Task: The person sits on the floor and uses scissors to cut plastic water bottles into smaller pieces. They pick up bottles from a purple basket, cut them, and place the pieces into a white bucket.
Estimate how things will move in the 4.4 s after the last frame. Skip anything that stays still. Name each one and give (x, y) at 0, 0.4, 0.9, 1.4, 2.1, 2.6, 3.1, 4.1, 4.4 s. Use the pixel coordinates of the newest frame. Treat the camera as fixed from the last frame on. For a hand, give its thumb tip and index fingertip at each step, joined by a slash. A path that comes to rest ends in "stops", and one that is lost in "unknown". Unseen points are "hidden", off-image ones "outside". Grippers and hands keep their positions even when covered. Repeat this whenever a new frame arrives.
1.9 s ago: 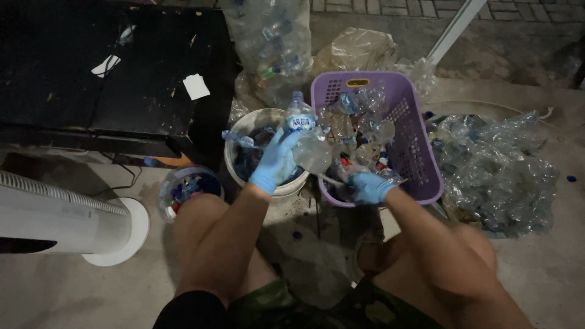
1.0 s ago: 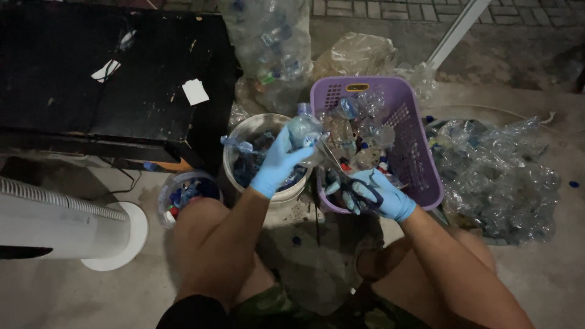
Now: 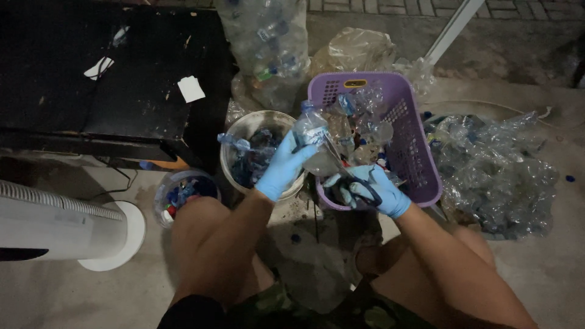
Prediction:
small clear plastic water bottle: (315, 140) (315, 140) (320, 143) (293, 129) (283, 131) (316, 142) (324, 145) (341, 149) (338, 149)
dark-handled scissors: (346, 173) (341, 172) (342, 172) (346, 168) (330, 195) stops
blue and white bottle label: (316, 135) (315, 133) (319, 139) (288, 120) (281, 121) (312, 132) (314, 140) (255, 145) (261, 158)
left hand: (318, 147)/(308, 124) (315, 143)/(305, 124) (324, 150)/(312, 124) (304, 127)/(288, 127) (287, 126)/(273, 118) (327, 140)/(317, 130) (319, 146)/(311, 143) (265, 148)/(264, 152) (279, 169)/(272, 154)
right hand: (339, 190)/(333, 177) (333, 183)/(328, 178) (334, 181)/(337, 186) (335, 176)/(342, 179) (343, 200)/(337, 189) (316, 180)/(339, 130) (325, 171)/(335, 130) (340, 170)/(351, 138) (339, 173)/(349, 136)

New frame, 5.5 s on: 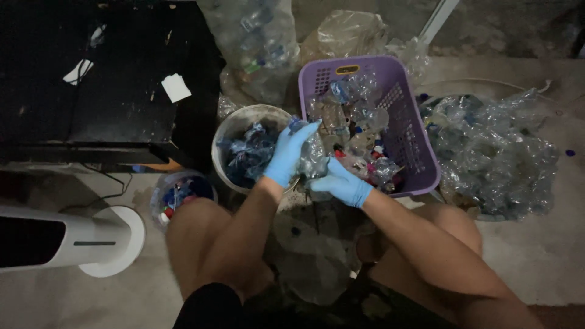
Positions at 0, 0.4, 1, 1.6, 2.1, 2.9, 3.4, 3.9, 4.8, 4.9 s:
small clear plastic water bottle: (311, 151) (311, 147) (309, 165) (309, 159) (308, 165) (306, 161) (318, 147) (490, 111) (540, 135) (540, 132)
left hand: (324, 126)/(319, 123) (322, 127)/(311, 129) (314, 127)/(320, 130) (308, 132)/(306, 138) (299, 122)/(317, 106) (301, 137)/(298, 133) (307, 117)/(306, 123) (305, 148)/(292, 141) (316, 146)/(302, 140) (317, 145)/(305, 141)
right hand: (302, 182)/(301, 155) (307, 173)/(319, 171) (304, 189)/(301, 175) (313, 171)/(317, 165) (311, 188)/(308, 169) (303, 181)/(316, 163) (324, 161)/(333, 158) (469, 119)/(476, 124) (548, 143)/(547, 139) (555, 130)/(561, 128)

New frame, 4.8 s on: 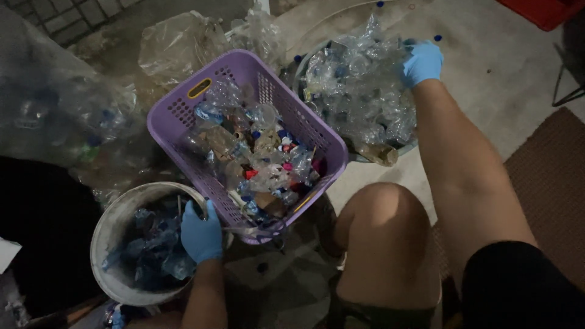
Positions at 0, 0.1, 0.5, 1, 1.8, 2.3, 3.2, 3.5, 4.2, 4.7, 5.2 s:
dark-handled scissors: (256, 232) (256, 232) (256, 232) (256, 232) (256, 232) (256, 232) (256, 232) (256, 232) (256, 232) (262, 216) (263, 210)
large clear plastic water bottle: (218, 108) (218, 108) (218, 108) (218, 108) (224, 107) (198, 134) (181, 220) (181, 220) (174, 218) (156, 231) (146, 236)
blue and white bottle label: (208, 113) (208, 113) (208, 113) (208, 113) (221, 105) (202, 131) (177, 199) (172, 195) (166, 193) (149, 206) (134, 209)
left hand: (209, 203)/(193, 203) (208, 202)/(196, 204) (212, 201)/(206, 209) (228, 202)/(197, 203) (222, 197)/(193, 199) (204, 205)/(174, 195) (135, 217)/(133, 205) (139, 195)/(139, 195) (132, 214)/(136, 200) (116, 224)/(116, 212) (102, 230)/(106, 222)
right hand: (408, 63)/(407, 58) (406, 50)/(410, 43) (311, 64)/(301, 50) (238, 113)/(243, 108) (235, 105)/(236, 101) (213, 144)/(210, 133) (212, 230)/(212, 212) (212, 245)/(218, 227) (225, 242)/(222, 215) (270, 221)/(272, 217) (268, 212)/(271, 207)

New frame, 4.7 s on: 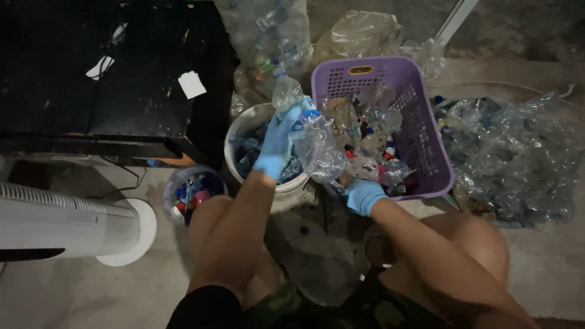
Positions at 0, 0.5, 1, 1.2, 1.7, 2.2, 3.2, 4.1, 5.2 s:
dark-handled scissors: (344, 188) (343, 187) (364, 144) (345, 165) (339, 163) (341, 163) (333, 162) (346, 175) hidden
large clear plastic water bottle: (309, 130) (303, 128) (293, 124) (295, 125) (296, 126) (294, 125) (299, 127) (287, 123) (325, 138)
blue and white bottle label: (307, 115) (300, 110) (296, 110) (296, 109) (302, 113) (300, 111) (310, 119) (293, 109) (330, 130)
left hand: (302, 106)/(299, 102) (294, 103)/(293, 102) (292, 105)/(283, 99) (294, 104)/(282, 99) (300, 112)/(282, 98) (299, 116)/(279, 98) (314, 129)/(294, 99) (291, 106)/(277, 93) (323, 122)/(307, 111)
right hand: (348, 195)/(350, 194) (347, 190)/(350, 189) (377, 144)/(368, 138) (354, 163)/(346, 152) (334, 177)/(332, 161) (328, 178)/(328, 162) (325, 174)/(328, 174) (357, 181)/(354, 177) (318, 180)/(341, 123)

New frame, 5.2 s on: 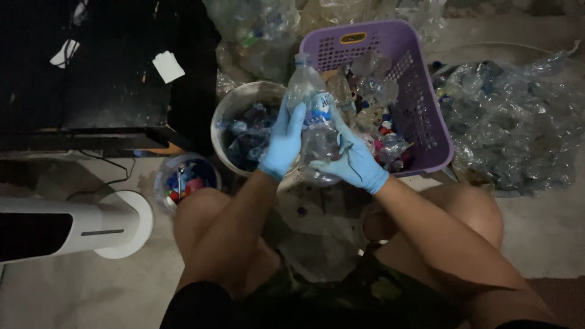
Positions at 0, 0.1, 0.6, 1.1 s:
blue and white bottle label: (319, 109) (319, 109) (321, 102) (300, 104)
left hand: (309, 101)/(292, 89) (311, 105)/(290, 89) (305, 110)/(295, 115) (304, 104)/(296, 100)
right hand: (308, 165)/(329, 101) (309, 161)/(330, 106) (308, 149)/(331, 93) (310, 144)/(328, 120)

